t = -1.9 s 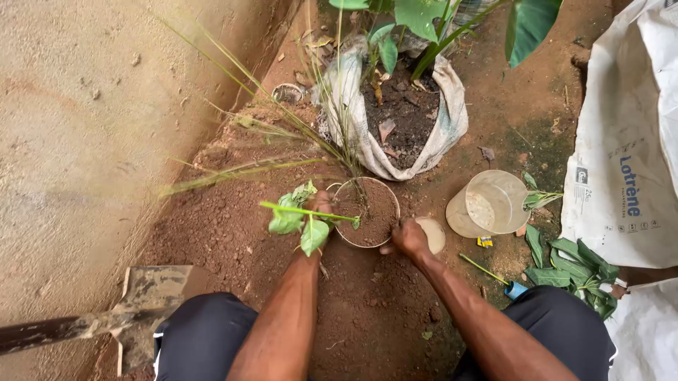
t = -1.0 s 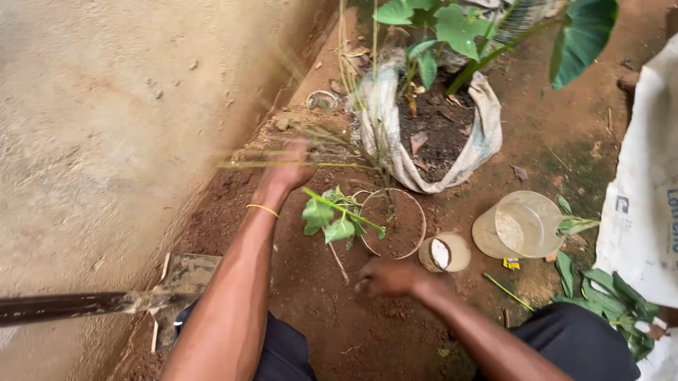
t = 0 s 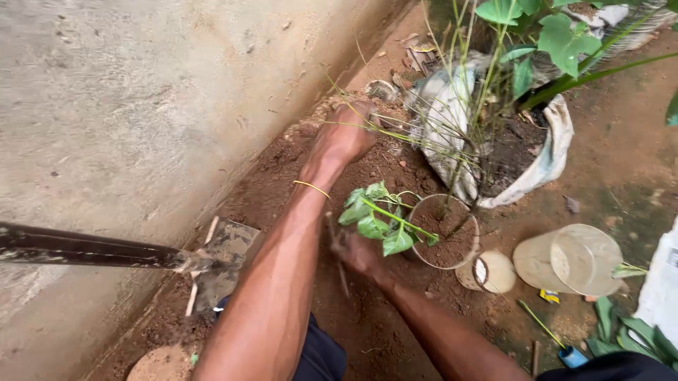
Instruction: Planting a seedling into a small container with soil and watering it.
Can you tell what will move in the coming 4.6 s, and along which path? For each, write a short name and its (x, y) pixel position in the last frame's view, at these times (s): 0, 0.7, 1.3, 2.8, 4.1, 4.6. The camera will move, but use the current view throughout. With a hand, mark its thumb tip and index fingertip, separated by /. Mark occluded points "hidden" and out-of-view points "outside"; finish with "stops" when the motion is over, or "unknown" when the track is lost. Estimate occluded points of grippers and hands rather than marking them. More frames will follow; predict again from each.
thin wooden stick: (338, 254) (492, 219) (478, 221) (484, 206) (478, 218) (504, 254)
left hand: (367, 130)/(369, 125) (424, 203)/(428, 185) (417, 190)/(420, 180) (424, 199)/(412, 194) (425, 197)/(415, 191) (405, 235)/(397, 230)
right hand: (334, 245)/(339, 254) (487, 221)/(480, 218) (463, 224)/(460, 217) (485, 201)/(478, 201) (477, 221)/(470, 222) (492, 252)/(484, 248)

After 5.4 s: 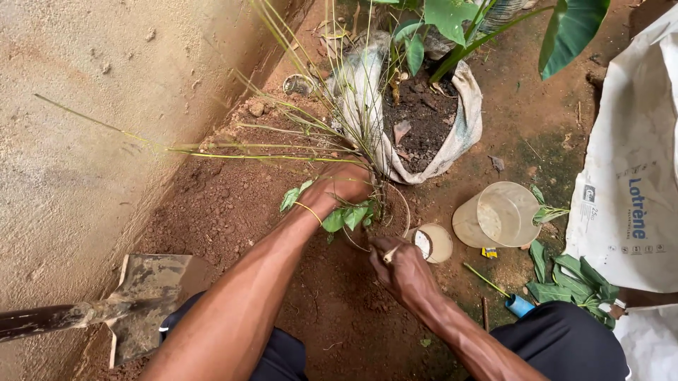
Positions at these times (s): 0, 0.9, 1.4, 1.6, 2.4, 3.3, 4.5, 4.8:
thin wooden stick: (383, 254) (378, 244) (383, 245) (396, 234) (440, 207) (451, 198) (347, 250) (321, 264)
wilted leafy sprig: (297, 196) hidden hidden hidden (303, 195) (307, 173) (290, 266) (390, 292)
left hand: (357, 191)/(357, 192) (359, 198)/(361, 193) (350, 204)/(359, 195) (353, 215)/(353, 215) (324, 220)/(330, 207) (299, 141)/(300, 134) (294, 220)/(297, 219) (307, 216)/(309, 218)
right hand: (380, 250)/(372, 243) (368, 241)/(362, 231) (374, 247)/(375, 255) (386, 241)/(380, 245) (444, 206)/(430, 207) (451, 192)/(435, 198) (299, 266)/(309, 229) (355, 269)/(355, 272)

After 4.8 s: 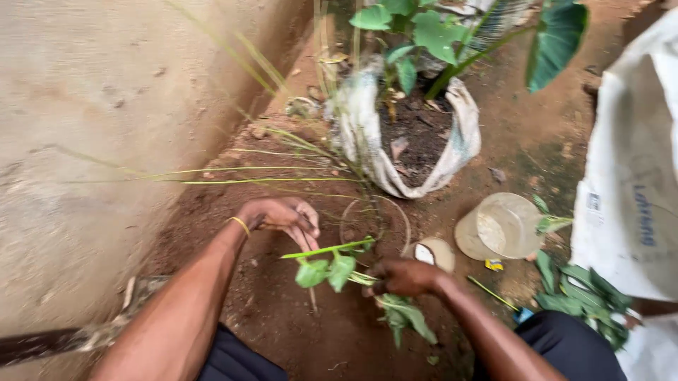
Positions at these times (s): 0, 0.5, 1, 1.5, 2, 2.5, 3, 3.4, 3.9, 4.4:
wilted leafy sprig: (397, 307) (484, 193) (550, 195) (625, 271) (612, 315) (568, 321) stops
small white plastic cup: (432, 255) (432, 255) (432, 255) (432, 255) (432, 255) (432, 255) (432, 255) (430, 258) (475, 292) (490, 306)
left hand: (312, 234)/(314, 236) (334, 166)/(339, 167) (351, 258)/(347, 271) (577, 276)/(569, 265) (547, 328)/(549, 292) (527, 245)/(520, 249) (457, 228)/(441, 238) (408, 258)/(401, 260) (402, 209)/(401, 215) (435, 241)/(425, 247)
right hand: (362, 285)/(362, 289) (503, 155)/(484, 139) (560, 160)/(531, 144) (637, 232)/(617, 236) (635, 301)/(631, 306) (596, 291)/(583, 283) (442, 217)/(431, 204) (421, 241)/(416, 240) (455, 274)/(447, 269) (522, 214)/(538, 218)

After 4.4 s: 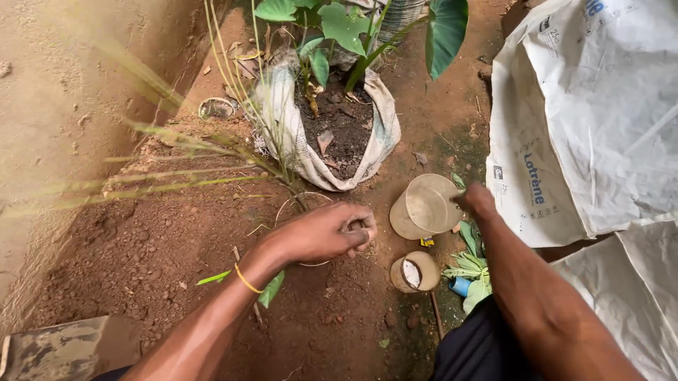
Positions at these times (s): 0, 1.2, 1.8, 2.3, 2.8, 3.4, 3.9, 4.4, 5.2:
translucent plastic water jug: (427, 207) (415, 185) (388, 191) (386, 205) (386, 204) (386, 206) (385, 209) (380, 213) (401, 222)
left hand: (375, 236)/(367, 243) (313, 290)/(296, 307) (306, 233)/(299, 217) (319, 220)/(303, 206) (311, 215)/(289, 218) (314, 218)/(294, 219) (317, 221)/(297, 218) (317, 222)/(300, 216) (318, 221)/(308, 208)
right hand: (451, 200)/(464, 202) (458, 180)/(449, 180) (442, 167)/(434, 175) (430, 173)/(430, 179) (430, 170)/(430, 177) (430, 173)/(433, 184) (430, 176)/(434, 191) (426, 179)/(430, 198) (443, 190)/(444, 199)

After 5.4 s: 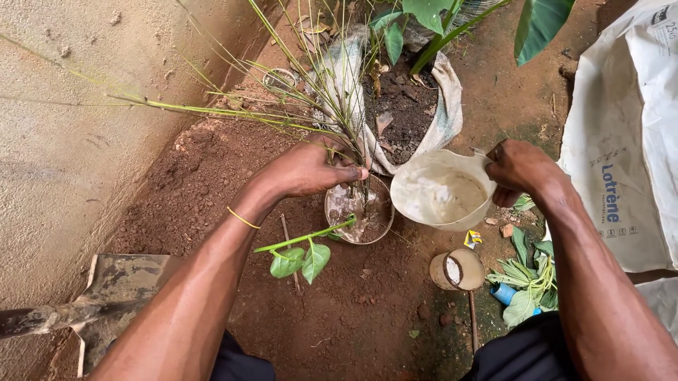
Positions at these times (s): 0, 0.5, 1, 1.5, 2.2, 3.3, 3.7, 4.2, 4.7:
small white plastic cup: (458, 270) (458, 270) (458, 270) (458, 270) (458, 270) (436, 262) (326, 244) (175, 203) (260, 152)
translucent plastic water jug: (443, 190) (448, 186) (448, 192) (459, 195) (465, 205) stops
left hand: (364, 178)/(353, 164) (362, 180)/(351, 165) (363, 180)/(353, 167) (368, 181)/(354, 168) (370, 176)/(357, 161) (356, 200)/(347, 187) (287, 212)/(287, 221) (139, 179)/(148, 185) (162, 143)/(168, 144)
right hand: (491, 164)/(492, 177) (501, 162)/(502, 179) (502, 166)/(504, 183) (505, 187)/(496, 192) (495, 217)/(490, 223) (453, 239)/(459, 243) (362, 221)/(377, 221) (203, 178)/(240, 165) (254, 167)/(290, 123)

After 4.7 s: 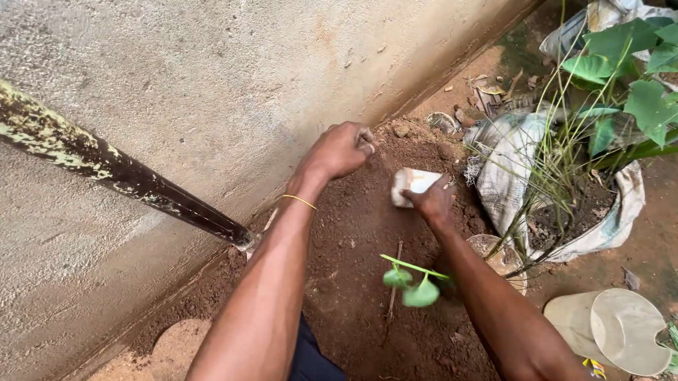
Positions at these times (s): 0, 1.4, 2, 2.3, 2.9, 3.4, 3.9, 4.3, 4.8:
small white plastic cup: (415, 187) (389, 206) outside outside (605, 295) (584, 293) (583, 290) (586, 290) (593, 308)
green stem cutting with leaves: (416, 275) (416, 275) (416, 275) (416, 275) (416, 275) (416, 275) (416, 275) (416, 275) (428, 310)
left hand: (371, 153)/(370, 154) (406, 157)/(415, 154) (471, 258)/(479, 220) (510, 299)/(494, 258) (519, 261)/(494, 239) (520, 264)/(493, 240) (530, 268)/(500, 249) (526, 270)/(492, 254) (449, 315)/(431, 296)
right hand: (401, 195)/(449, 174) (391, 205)/(392, 202) outside/(663, 333) outside/(677, 280) (563, 290)/(586, 274) (541, 296)/(577, 266) (540, 297)/(567, 264) (542, 293)/(579, 263) (561, 308)/(583, 281)

